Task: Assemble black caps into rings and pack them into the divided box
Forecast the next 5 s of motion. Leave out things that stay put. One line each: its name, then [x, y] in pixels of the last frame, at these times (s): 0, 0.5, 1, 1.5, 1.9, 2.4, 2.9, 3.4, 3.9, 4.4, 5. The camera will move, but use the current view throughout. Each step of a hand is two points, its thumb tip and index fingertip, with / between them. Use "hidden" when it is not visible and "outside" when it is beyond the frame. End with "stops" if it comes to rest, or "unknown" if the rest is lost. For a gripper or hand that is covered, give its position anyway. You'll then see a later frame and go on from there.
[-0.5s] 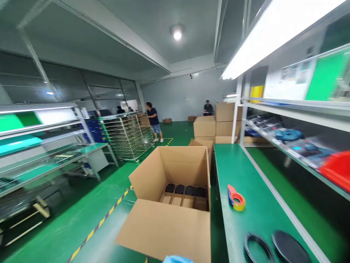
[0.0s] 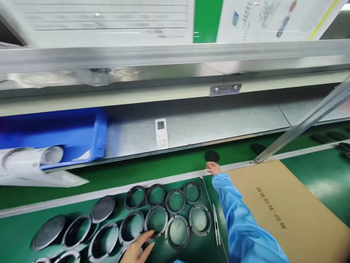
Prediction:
black round vent cap: [212, 156] [202, 155] [106, 255] outside outside hidden hidden outside outside outside outside
left hand: [152, 244]/[154, 233] [148, 231]/[148, 229] [74, 262]/[110, 223] outside outside unknown
right hand: [208, 163]/[208, 164] [199, 154]/[201, 157] [124, 254]/outside outside outside outside unknown

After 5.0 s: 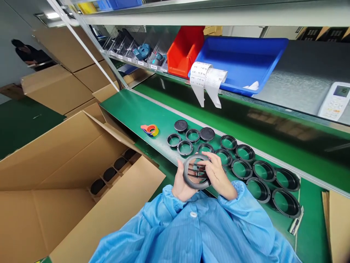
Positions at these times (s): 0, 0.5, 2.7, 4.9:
black round vent cap: [181, 126] [181, 126] [181, 126] [174, 126]
black round vent cap: [207, 134] [207, 134] [140, 170] hidden
black round vent cap: [197, 172] [173, 166] [97, 179] [113, 156]
left hand: [180, 159]/[198, 156] [167, 153]/[180, 155] [112, 181]/[96, 173] [144, 167]/[147, 166]
right hand: [207, 165]/[198, 163] [171, 182]/[173, 157] [140, 176]/[136, 164] [178, 124]/[181, 125]

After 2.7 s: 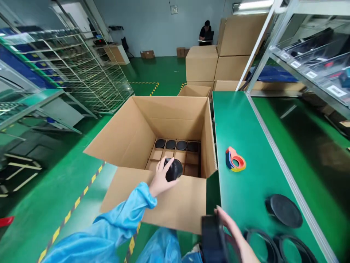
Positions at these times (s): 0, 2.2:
black round vent cap: [285, 210] [276, 198]
black round vent cap: [173, 169] [198, 163]
left hand: [177, 180]/[175, 160] [210, 216]/[211, 213]
right hand: [207, 249]/[207, 204] [293, 209]/[296, 214]

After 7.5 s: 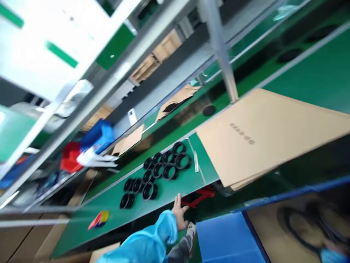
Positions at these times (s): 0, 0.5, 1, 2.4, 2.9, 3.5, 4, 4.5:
black round vent cap: [209, 110] [209, 110] [209, 110] [209, 110] [203, 115] [156, 142] [124, 179] [115, 199]
left hand: [186, 227]/[188, 207] [173, 222]/[177, 211] [125, 220]/[128, 218] unknown

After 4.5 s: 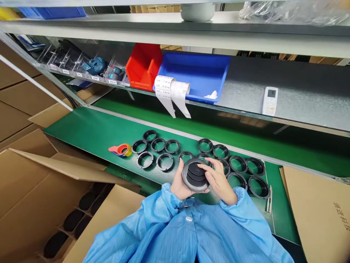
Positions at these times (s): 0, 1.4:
black round vent cap: [196, 175] [189, 188]
left hand: [182, 160]/[201, 166] [188, 174]/[199, 182]
right hand: [207, 173]/[199, 167] [185, 204]/[189, 178]

